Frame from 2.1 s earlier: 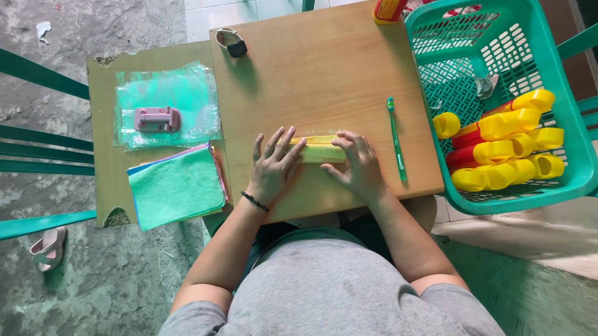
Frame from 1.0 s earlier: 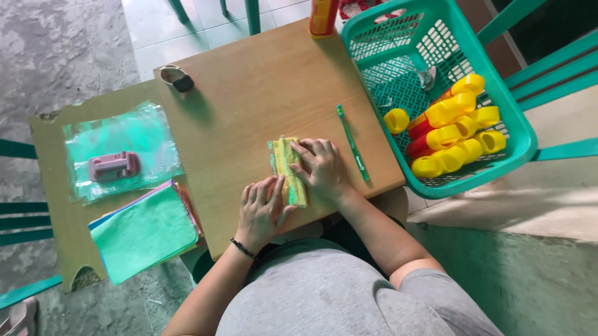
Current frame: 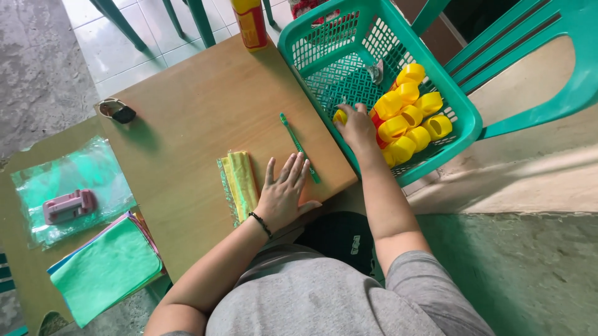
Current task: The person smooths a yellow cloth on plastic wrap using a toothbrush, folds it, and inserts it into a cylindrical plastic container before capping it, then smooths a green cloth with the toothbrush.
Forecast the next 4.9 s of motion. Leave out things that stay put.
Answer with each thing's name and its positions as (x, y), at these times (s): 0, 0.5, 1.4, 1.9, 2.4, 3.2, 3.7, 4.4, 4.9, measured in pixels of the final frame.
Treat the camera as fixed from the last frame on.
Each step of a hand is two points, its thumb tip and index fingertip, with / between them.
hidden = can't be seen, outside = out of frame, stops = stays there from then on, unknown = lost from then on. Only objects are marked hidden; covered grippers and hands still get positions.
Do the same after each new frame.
yellow cloth in plastic wrap: (239, 185) (239, 185) (239, 185) (239, 185) (239, 185) (239, 185) (242, 190) (256, 183) (254, 184)
red and yellow cylindrical container: (336, 116) (337, 111) (195, 189) (184, 198) (173, 206) (174, 202) (179, 203) (191, 204) (196, 204)
yellow plastic cap: (341, 116) (348, 110) (228, 176) (215, 179) (203, 180) (236, 122) (235, 128) stops
left hand: (324, 207)/(308, 161) (309, 198)/(291, 156) (209, 200)/(182, 178) (204, 205)/(177, 193) (197, 205)/(164, 194) (198, 203)/(165, 190) (204, 206)/(174, 190) (210, 213)/(188, 193) (215, 214)/(193, 193)
right hand: (337, 124)/(339, 107) (346, 121)/(349, 97) (221, 198)/(212, 184) (198, 195)/(205, 170) (188, 188)/(197, 174) (235, 137)/(224, 134) (233, 185)/(238, 149) (257, 201)/(235, 184) (247, 199)/(236, 183)

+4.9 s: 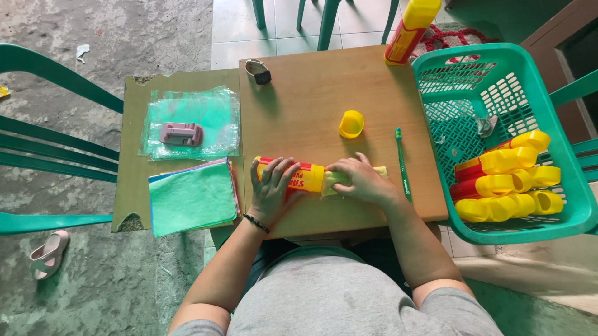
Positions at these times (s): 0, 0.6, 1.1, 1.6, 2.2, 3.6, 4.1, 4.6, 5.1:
yellow cloth in plastic wrap: (351, 178) (352, 174) (349, 175) (363, 174) (365, 177) hidden (317, 169) (315, 141) (315, 141)
red and yellow cylindrical container: (291, 175) (292, 175) (288, 173) (289, 172) (290, 173) (333, 173) (311, 171) (312, 156) (313, 155)
yellow plastic cap: (351, 124) (351, 124) (351, 124) (351, 124) (351, 124) (351, 124) (351, 124) (350, 122) (340, 114)
left hand: (306, 190)/(299, 163) (308, 193)/(301, 165) (307, 188)/(296, 161) (308, 187)/(296, 160) (310, 192)/(299, 162) (327, 190)/(312, 149) (318, 181)/(311, 148) (321, 177)/(305, 155) (320, 177)/(305, 155)
right hand: (335, 190)/(329, 172) (330, 181)/(330, 169) (327, 194)/(330, 171) (325, 180)/(329, 176) (324, 184)/(328, 177) (341, 185)/(351, 164) (315, 186)/(319, 156) (341, 118)/(367, 101) (328, 114)/(347, 100)

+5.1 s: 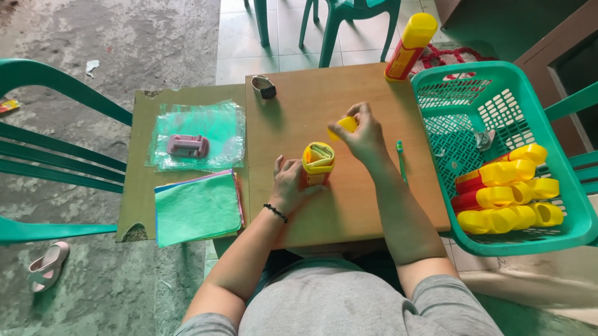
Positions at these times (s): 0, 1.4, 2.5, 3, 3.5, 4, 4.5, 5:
red and yellow cylindrical container: (317, 167) (315, 175) (322, 170) (405, 88) (411, 78) stops
yellow plastic cap: (343, 128) (318, 156) (323, 153) (418, 65) (424, 55) (427, 49) stops
left hand: (324, 188)/(309, 167) (323, 190)/(309, 166) (311, 183)/(311, 160) (331, 193)/(317, 156) (333, 193)/(318, 156) (328, 185)/(316, 155) (276, 195)/(263, 171) (186, 195)/(177, 180)
right hand: (332, 128)/(350, 114) (311, 171)/(304, 153) (310, 182)/(332, 147) (385, 97)/(417, 80) (392, 89)/(420, 75) (362, 115)/(409, 91) (283, 237)/(279, 201) (227, 198)/(217, 170)

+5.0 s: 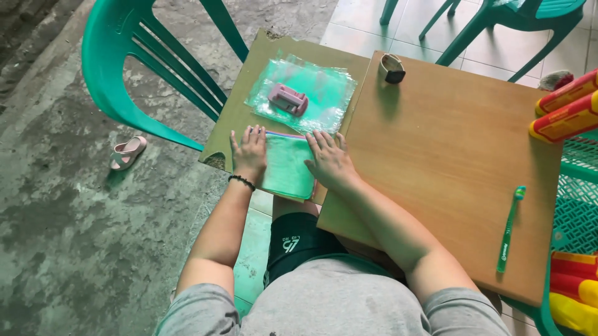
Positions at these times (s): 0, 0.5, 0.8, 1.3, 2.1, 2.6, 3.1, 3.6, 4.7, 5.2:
green cloth: (285, 166) (287, 168) (292, 168) (368, 181) (386, 189) (393, 192) stops
green toothbrush: (509, 230) (509, 230) (509, 230) (509, 230) (509, 230) (509, 230) (509, 230) (509, 230) (426, 178) (411, 185)
left hand: (266, 146)/(264, 129) (263, 158)/(260, 153) (268, 158)/(263, 151) (382, 223)/(388, 224) (382, 174)/(385, 150) (380, 163)/(374, 136) (383, 164)/(375, 137) (380, 164)/(375, 137) (373, 164)/(379, 141) (370, 164)/(377, 143)
right hand: (305, 166)/(308, 136) (310, 159)/(308, 136) (319, 150)/(315, 147) (401, 166)/(401, 159) (374, 196)/(396, 169) outside outside/(494, 333) (495, 287)/(508, 253) (422, 182)/(420, 176) (413, 191)/(414, 186)

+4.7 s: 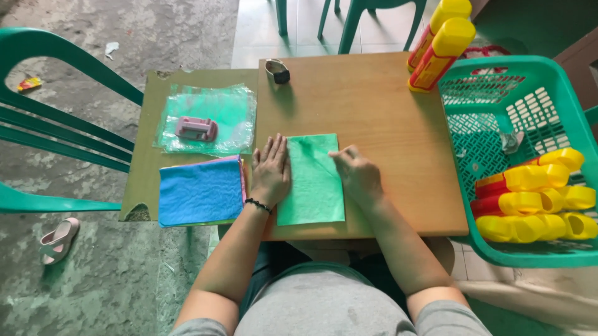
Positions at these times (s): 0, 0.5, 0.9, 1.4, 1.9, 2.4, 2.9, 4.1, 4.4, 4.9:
green toothbrush: (335, 156) (324, 167) (343, 157) (331, 216) (343, 190) (349, 176) (355, 174) (365, 140) (332, 183) (331, 172)
left hand: (289, 160)/(287, 137) (287, 161)/(286, 140) (282, 159)/(285, 140) (284, 161)/(288, 140) (303, 165)/(293, 141) (307, 167)/(293, 141) (307, 168)/(293, 141) (287, 165)/(286, 138) (286, 164)/(285, 138) (280, 159)/(282, 138)
right hand: (334, 161)/(331, 156) (328, 172)/(328, 167) (342, 163)/(339, 155) (335, 216)/(339, 213) (346, 196)/(348, 192) (350, 178)/(355, 177) (359, 177)/(364, 179) (369, 146)/(371, 144) (335, 183)/(342, 180) (337, 179)/(336, 175)

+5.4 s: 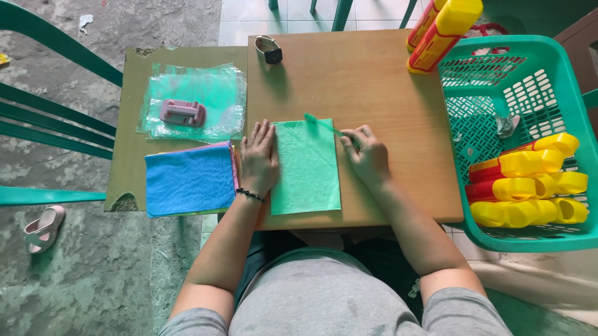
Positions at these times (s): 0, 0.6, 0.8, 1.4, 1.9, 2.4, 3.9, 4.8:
green toothbrush: (337, 133) (330, 140) (336, 139) (343, 134) (331, 153) (339, 160) (326, 156) (345, 144)
right hand: (344, 140)/(342, 135) (336, 146)/(335, 141) (341, 145)/(340, 140) (348, 139)/(351, 139) (338, 155)/(342, 154) (340, 161)/(348, 159) (333, 159)/(336, 155) (348, 145)/(359, 147)

